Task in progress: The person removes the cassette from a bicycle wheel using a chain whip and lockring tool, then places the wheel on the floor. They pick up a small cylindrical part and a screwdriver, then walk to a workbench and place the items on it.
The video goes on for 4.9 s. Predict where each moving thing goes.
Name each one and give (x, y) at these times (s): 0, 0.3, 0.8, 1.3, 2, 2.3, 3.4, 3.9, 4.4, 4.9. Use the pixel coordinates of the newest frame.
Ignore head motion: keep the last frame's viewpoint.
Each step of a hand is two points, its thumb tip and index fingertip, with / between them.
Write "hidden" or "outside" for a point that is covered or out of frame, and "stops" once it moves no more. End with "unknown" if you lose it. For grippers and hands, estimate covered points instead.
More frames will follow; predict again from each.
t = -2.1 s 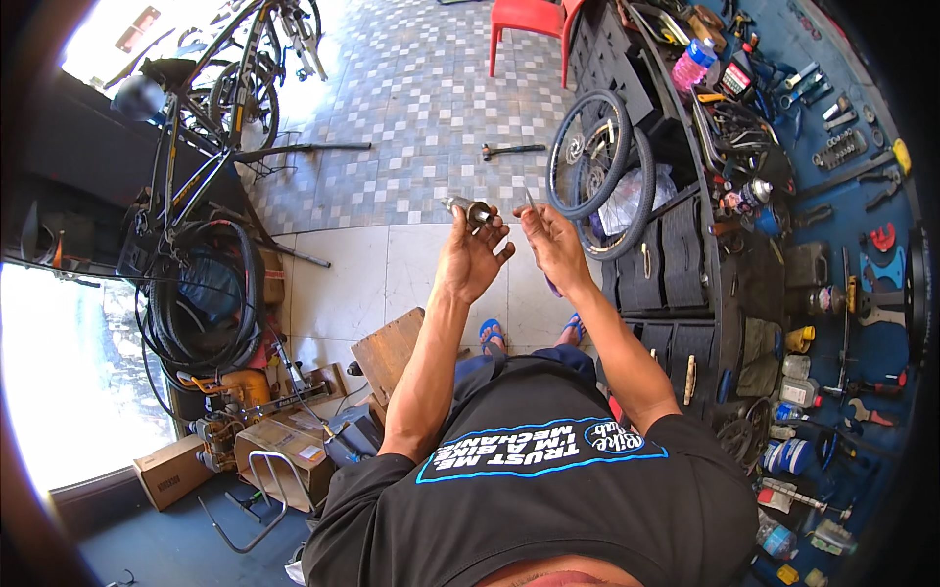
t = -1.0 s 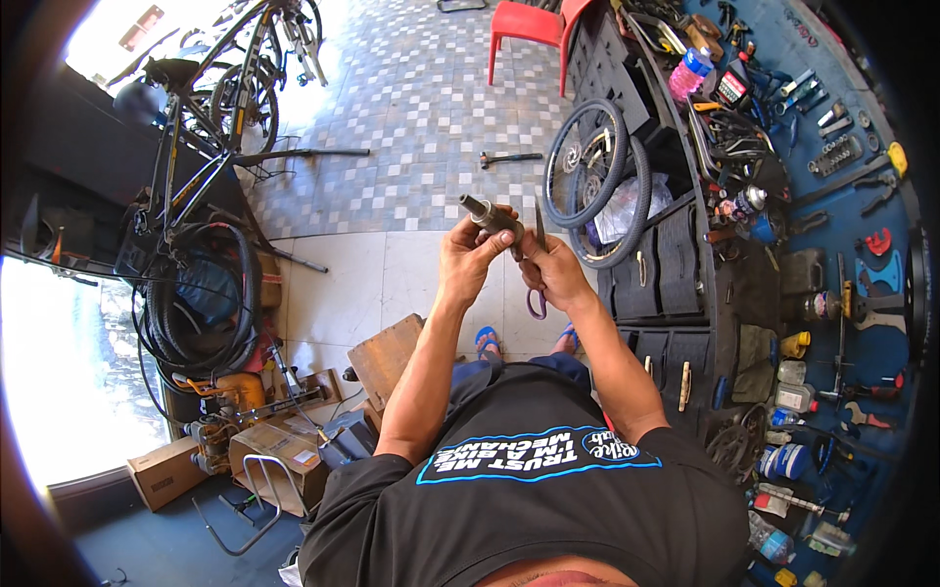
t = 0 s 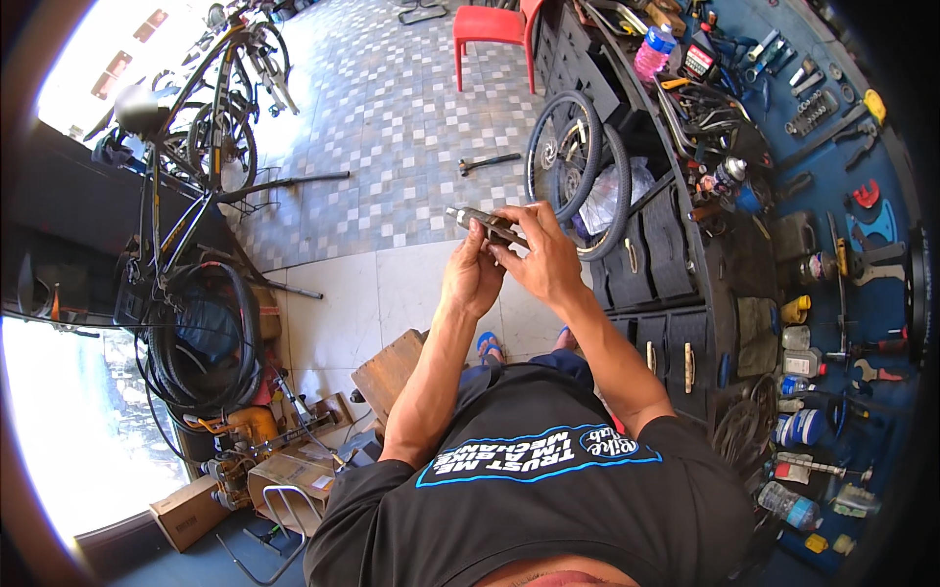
cylindrical metal bottom bracket: (482, 222) (507, 220) (573, 233) (625, 200) (675, 178) (642, 174) (470, 37) (438, 134) (455, 154) (394, 75)
purple-handled scissors: (508, 235) (544, 207) (662, 229) (715, 286) (735, 298) hidden hidden hidden hidden hidden
black-handled hammer: (488, 161) (488, 161) (488, 161) (488, 161) (488, 161) (488, 161) (488, 161) (488, 161) (488, 161) (475, 80)
left hand: (465, 223)/(495, 218) (487, 242)/(493, 224) (585, 246)/(581, 238) (636, 212)/(629, 211) (680, 190)/(675, 191) (649, 185)/(644, 187) (481, 38)/(478, 45) (448, 134)/(445, 136) (460, 151)/(456, 155) (401, 71)/(398, 75)
right hand: (492, 248)/(504, 211) (526, 223)/(538, 208) (648, 231)/(664, 230) (716, 289)/(723, 286) (715, 305)/(737, 306) (642, 301)/(664, 309) (564, 149)/(570, 154) (491, 154)/(492, 155) (486, 175)/(486, 174) (477, 93)/(489, 98)

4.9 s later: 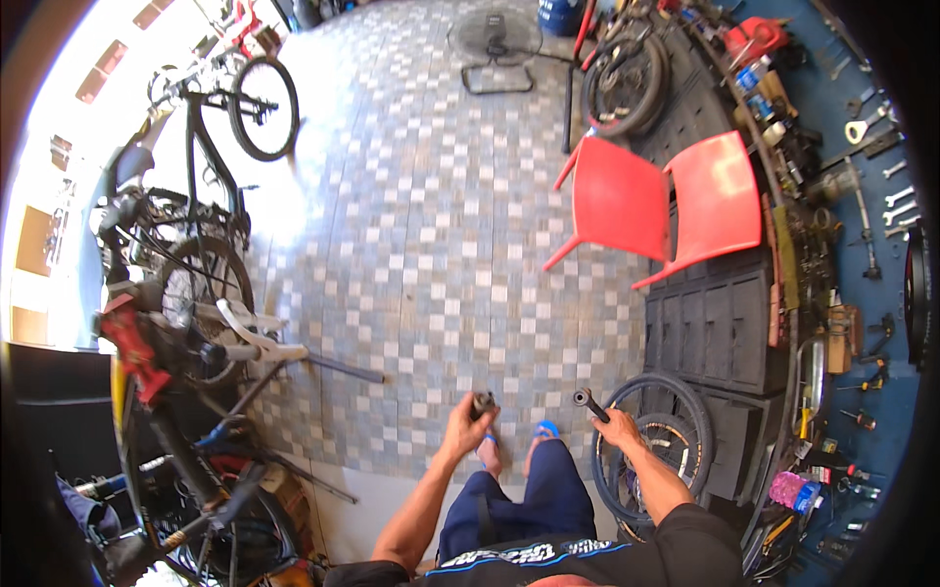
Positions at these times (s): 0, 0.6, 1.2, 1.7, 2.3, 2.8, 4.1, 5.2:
cylindrical metal bottom bracket: (482, 405) (381, 107) (338, 0) outside outside outside outside outside
black-handled hammer: (599, 414) (498, 105) outside outside outside outside outside outside
left hand: (497, 408)/(488, 403) (400, 105)/(392, 110) outside/(344, 2) outside outside outside outside outside
right hand: (591, 419)/(602, 420) (480, 124)/(488, 126) outside outside outside outside outside outside

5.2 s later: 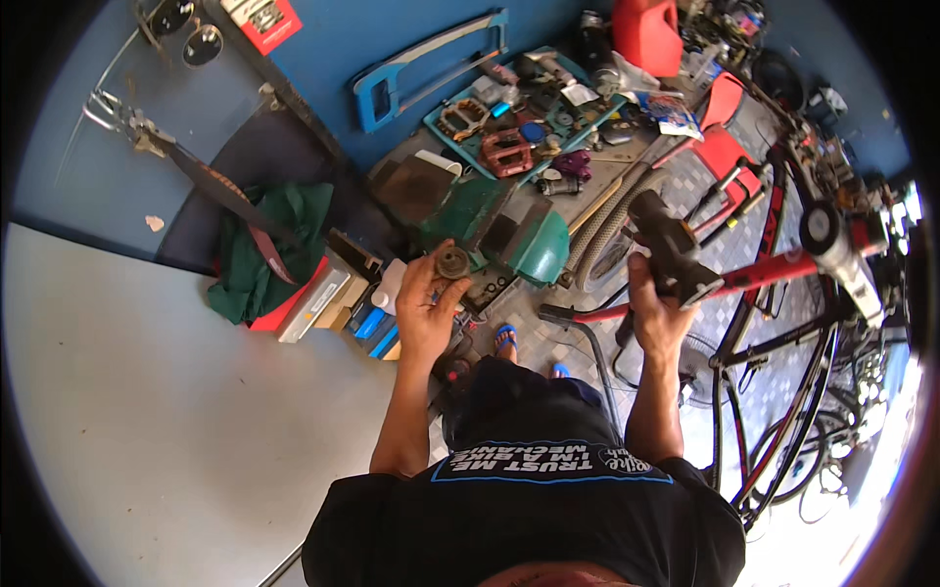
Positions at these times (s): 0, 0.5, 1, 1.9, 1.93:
cylindrical metal bottom bracket: (451, 264) (478, 262) (476, 251) (484, 246) (481, 243)
black-handled hammer: (655, 286) (546, 195) (530, 202) (572, 219) (572, 216)
left hand: (466, 281)/(447, 243) (486, 278)/(456, 263) (485, 270)/(458, 255) (496, 264)/(477, 249) (495, 263)/(476, 248)
right hand: (636, 260)/(641, 245) (509, 203)/(500, 186) (494, 214)/(491, 201) (522, 230)/(523, 201) (521, 226)/(524, 197)

